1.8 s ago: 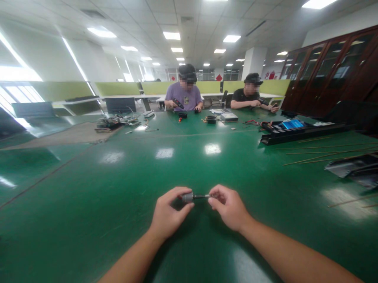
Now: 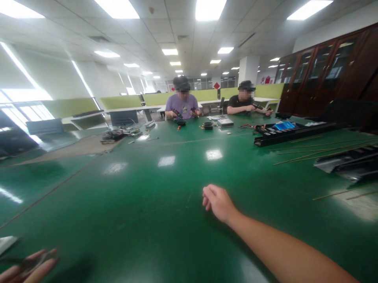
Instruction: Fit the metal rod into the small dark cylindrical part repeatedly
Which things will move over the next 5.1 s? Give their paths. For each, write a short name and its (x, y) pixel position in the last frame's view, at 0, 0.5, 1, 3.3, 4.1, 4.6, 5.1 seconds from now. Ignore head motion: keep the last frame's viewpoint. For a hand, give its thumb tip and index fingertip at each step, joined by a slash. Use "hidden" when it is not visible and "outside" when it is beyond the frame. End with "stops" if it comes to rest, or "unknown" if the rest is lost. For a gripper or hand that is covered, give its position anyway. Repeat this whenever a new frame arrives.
grey cylindrical rotor with metal shaft: hidden hidden hidden hidden hidden (176, 187) (190, 208)
right hand: (204, 188)/(204, 199) (203, 189)/(204, 200) (194, 204)/(192, 207) (198, 193)/(193, 208) (196, 201)/(192, 208) (200, 210)/(195, 193) (203, 214)/(197, 200)

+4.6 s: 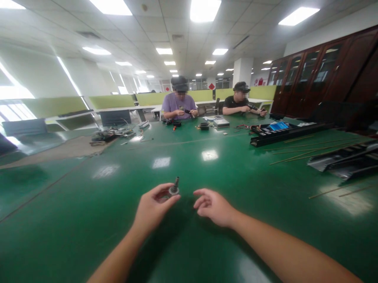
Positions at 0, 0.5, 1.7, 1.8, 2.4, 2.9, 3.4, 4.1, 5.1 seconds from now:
grey cylindrical rotor with metal shaft: (174, 190) (188, 212) (190, 212) (189, 213) (189, 213) (189, 213) (189, 213) (189, 211) (187, 209)
left hand: (179, 197)/(175, 188) (188, 216)/(190, 206) (191, 218)/(192, 209) (191, 218)/(192, 209) (191, 218)/(192, 209) (191, 219)/(192, 209) (190, 218)/(192, 208) (190, 217)/(190, 207) (188, 213)/(189, 204)
right hand: (198, 213)/(193, 196) (201, 217)/(195, 203) (197, 217)/(192, 211) (197, 216)/(192, 212) (196, 216)/(192, 214) (197, 216)/(192, 215) (197, 217)/(193, 215) (197, 214)/(195, 213) (198, 210)/(196, 210)

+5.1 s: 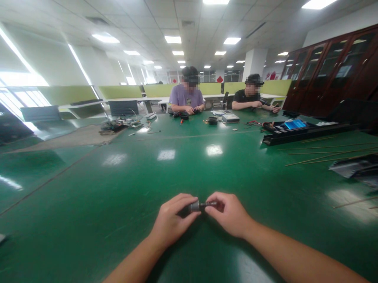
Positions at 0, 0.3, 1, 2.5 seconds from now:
left hand: (198, 211)/(199, 202) (197, 210)/(198, 200) (195, 209)/(196, 199) (192, 205)/(195, 193)

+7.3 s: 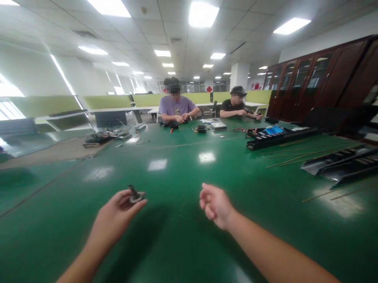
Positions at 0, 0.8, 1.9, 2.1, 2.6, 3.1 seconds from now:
grey cylindrical rotor with metal shaft: (136, 197) (186, 203) (189, 202) (189, 204) stops
left hand: (147, 197)/(138, 193) (187, 205)/(188, 198) (189, 207)/(192, 195) (189, 206)/(192, 198) (189, 207)/(190, 201) (191, 210)/(191, 201)
right hand: (203, 184)/(202, 197) (199, 211)/(194, 197) (200, 212)/(195, 200) (199, 212)/(195, 199) (197, 212)/(194, 201) (195, 208)/(194, 206)

